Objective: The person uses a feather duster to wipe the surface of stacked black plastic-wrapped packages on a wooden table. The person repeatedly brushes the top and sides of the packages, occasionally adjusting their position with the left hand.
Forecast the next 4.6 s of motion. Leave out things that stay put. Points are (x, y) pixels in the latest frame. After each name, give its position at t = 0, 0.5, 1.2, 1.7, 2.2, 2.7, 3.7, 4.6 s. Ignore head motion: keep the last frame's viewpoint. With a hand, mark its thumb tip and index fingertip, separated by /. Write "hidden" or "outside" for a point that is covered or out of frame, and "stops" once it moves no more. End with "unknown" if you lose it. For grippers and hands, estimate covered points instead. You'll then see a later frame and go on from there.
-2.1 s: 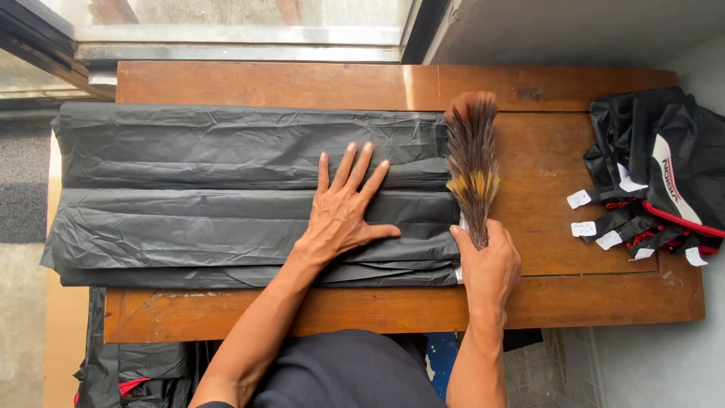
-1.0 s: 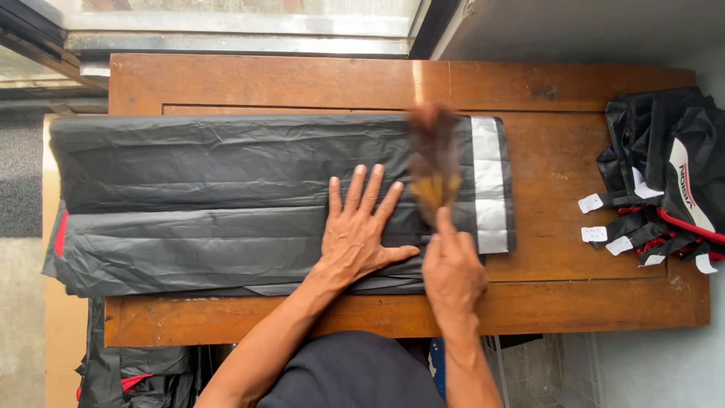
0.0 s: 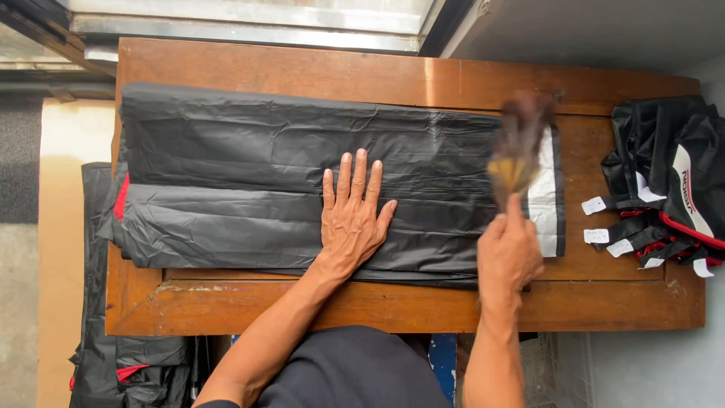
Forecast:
brown and yellow feather duster: (513, 172) (542, 200) (511, 178) (499, 192) (351, 176) (485, 193) (290, 175) (251, 178)
left hand: (396, 200)/(379, 160) (394, 203)/(380, 164) (391, 208)/(375, 170) (374, 209)/(364, 176) (304, 232)/(292, 192) (280, 227)/(280, 187) (292, 221)/(276, 188) (264, 218)/(252, 196)
right hand: (502, 219)/(511, 200) (530, 244)/(542, 225) (487, 230)/(498, 200) (491, 236)/(498, 213) (360, 229)/(358, 200) (472, 235)/(486, 206) (292, 223)/(295, 192) (297, 149)/(296, 125)

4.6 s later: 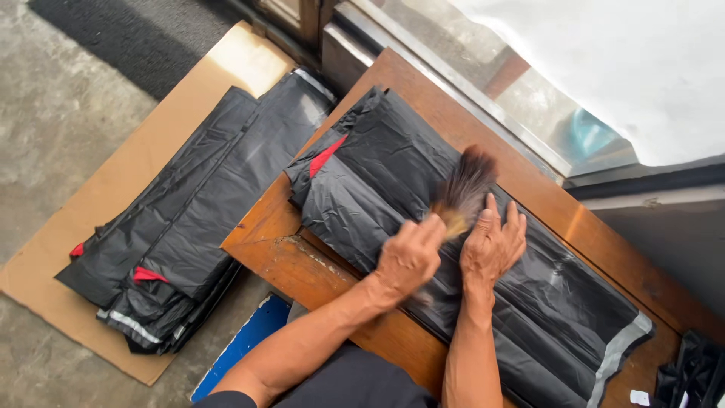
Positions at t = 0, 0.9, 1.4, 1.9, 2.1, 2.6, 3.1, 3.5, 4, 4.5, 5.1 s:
brown and yellow feather duster: (449, 215) (407, 187) (354, 142) (372, 153) (356, 141) (413, 199) (377, 173) (401, 208) (499, 218) (403, 162) (385, 178)
folded black raincoat with silver stripe: (462, 247) (462, 247) (462, 247) (462, 247) (462, 247) (462, 247) (462, 247) (462, 247) (508, 266) (501, 270) (501, 270)
left hand: (433, 249)/(440, 229) (387, 215)/(390, 204) (347, 182)/(355, 164) (359, 174)/(370, 165) (347, 165)/(356, 150) (398, 218)/(410, 203) (364, 197)/(373, 181) (357, 195)/(358, 177) (365, 204)/(367, 191) (354, 198)/(356, 186) (358, 197)/(365, 191)
right hand: (485, 215)/(491, 196) (462, 190)/(476, 176) (456, 193)/(474, 178) (447, 190)/(469, 173) (447, 189)/(468, 174) (450, 193)/(468, 171) (450, 185)/(473, 171) (389, 211)/(431, 185) (479, 234)/(505, 215) (399, 183)/(401, 161) (376, 202)/(382, 176)

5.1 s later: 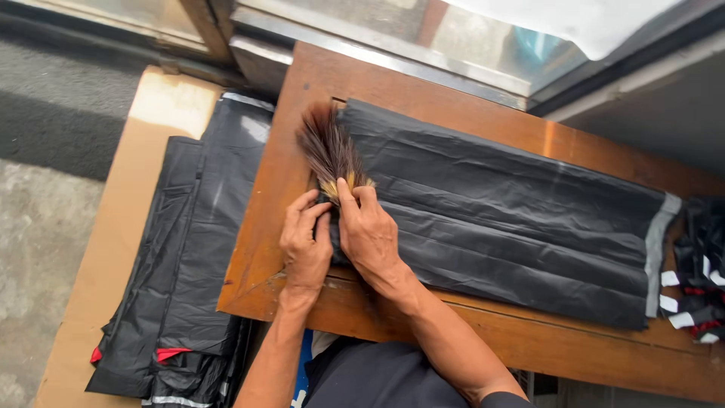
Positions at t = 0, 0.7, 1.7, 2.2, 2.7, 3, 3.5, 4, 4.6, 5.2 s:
brown and yellow feather duster: (343, 181) (607, 263) (665, 364) (634, 227) (547, 277) (533, 268) (563, 263) (619, 218) (624, 201) (603, 225)
folded black raincoat with silver stripe: (493, 218) (497, 217) (495, 266) (434, 252) (430, 201) (399, 197) (448, 198) (434, 197) (434, 197) (452, 204)
left hand: (325, 212)/(328, 203) (460, 289)/(483, 279) (455, 303)/(511, 281) (394, 166)/(413, 165) (415, 125)/(422, 119) (402, 117)/(401, 115) (537, 242)/(545, 203) (535, 243)/(540, 203) (539, 241)/(544, 203) (531, 244)/(529, 204)
right hand: (344, 208)/(339, 181) (593, 284)/(628, 259) (697, 392)/(665, 332) (623, 242)/(641, 213) (542, 307)/(558, 279) (536, 294)/(551, 269) (560, 318)/(577, 295) (607, 257)/(612, 238) (605, 248)/(617, 224) (596, 268)/(604, 247)

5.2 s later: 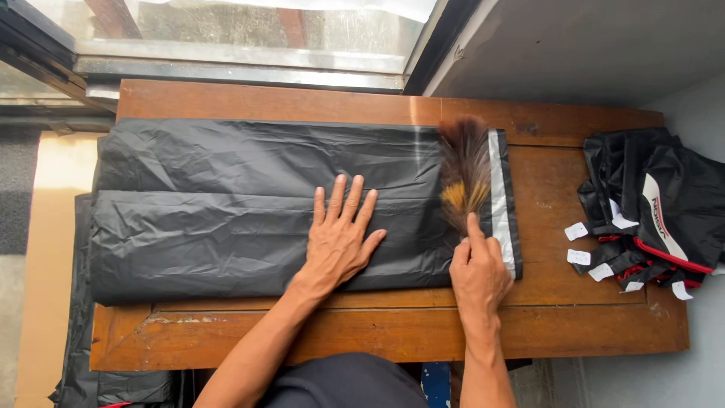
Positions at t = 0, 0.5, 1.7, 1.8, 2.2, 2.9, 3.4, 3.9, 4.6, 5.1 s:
brown and yellow feather duster: (466, 195) (367, 194) (285, 191) (317, 185) (310, 176) (237, 187) (273, 192) (262, 199) (266, 205) (421, 176)
folded black raincoat with silver stripe: (306, 209) (318, 207) (327, 201) stops
left hand: (386, 233)/(375, 192) (342, 205)/(340, 176) (274, 202)/(275, 171) (278, 204)/(279, 173) (274, 205)/(259, 169) (234, 212)/(215, 172) (212, 211)/(203, 170) (239, 206)/(232, 167) stops
right hand: (467, 241)/(470, 217) (383, 239)/(374, 210) (302, 241)/(288, 208) (334, 237)/(325, 202) (321, 229)/(311, 201) (255, 243)/(259, 238) (296, 237)/(280, 208) (280, 253)/(262, 221) (280, 261)/(264, 229) (407, 217)/(414, 194)

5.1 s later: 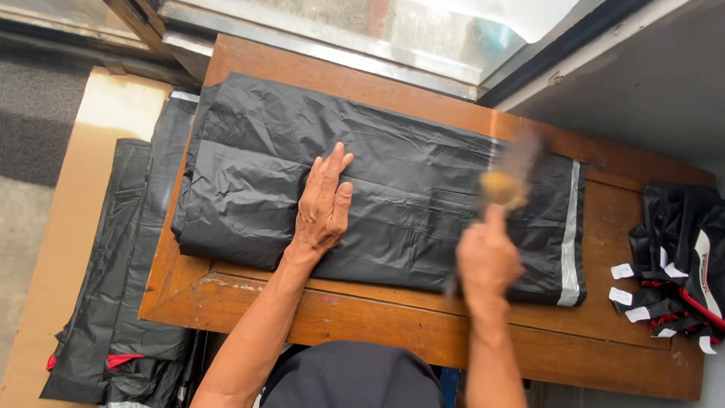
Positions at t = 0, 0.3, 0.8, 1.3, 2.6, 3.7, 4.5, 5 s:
brown and yellow feather duster: (503, 190) (381, 186) (471, 196) (376, 181) (384, 159) (397, 168) (395, 168) (400, 182)
folded black raincoat with silver stripe: (383, 195) (385, 193) (442, 207) (434, 198) stops
left hand: (349, 185)/(342, 146) (362, 186)/(352, 149) (425, 203)/(415, 171) (397, 235)/(386, 212) (389, 197)/(399, 186) (356, 109)/(319, 68) (405, 248)/(383, 200) (334, 226)/(302, 184)
right hand: (480, 227)/(490, 206) (381, 237)/(381, 204) (455, 238)/(471, 214) (427, 176)/(427, 160) (392, 157)/(402, 131) (386, 183)/(410, 156) (371, 196)/(408, 158) (407, 188)/(422, 162)

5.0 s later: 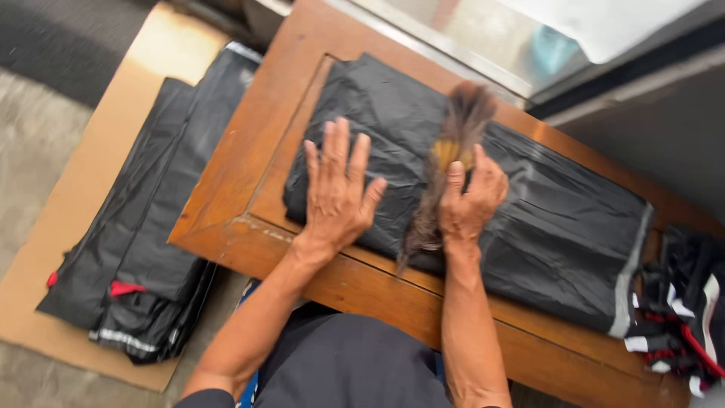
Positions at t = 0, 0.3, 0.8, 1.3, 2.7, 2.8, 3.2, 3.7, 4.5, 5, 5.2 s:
brown and yellow feather duster: (450, 159) (449, 166) (574, 237) (577, 196) (534, 140) (537, 141) (577, 153) (572, 230) (621, 175) (524, 273) (543, 269)
folded black raincoat with silver stripe: (467, 193) (467, 193) (423, 177) (428, 180) (427, 182) (427, 182) (450, 183) (443, 199) (436, 192) (422, 194) (433, 197)
left hand: (385, 182)/(366, 135) (440, 224)/(435, 170) (390, 195)/(389, 156) (390, 121)/(418, 73) (355, 102)/(364, 68) (348, 97)/(365, 62) (335, 83)/(347, 54) (278, 121)/(305, 117) (322, 84)/(328, 68) (331, 220)/(333, 186) (420, 279)/(471, 224)
right hand: (456, 166)/(476, 144) (410, 207)/(441, 177) (533, 264)/(543, 242) (560, 245)/(579, 226) (548, 172)/(556, 153) (557, 176)/(560, 157) (613, 199)/(610, 178) (604, 265)/(604, 241) (617, 209)/(622, 212) (546, 303)/(542, 289) (542, 302)/(564, 285)

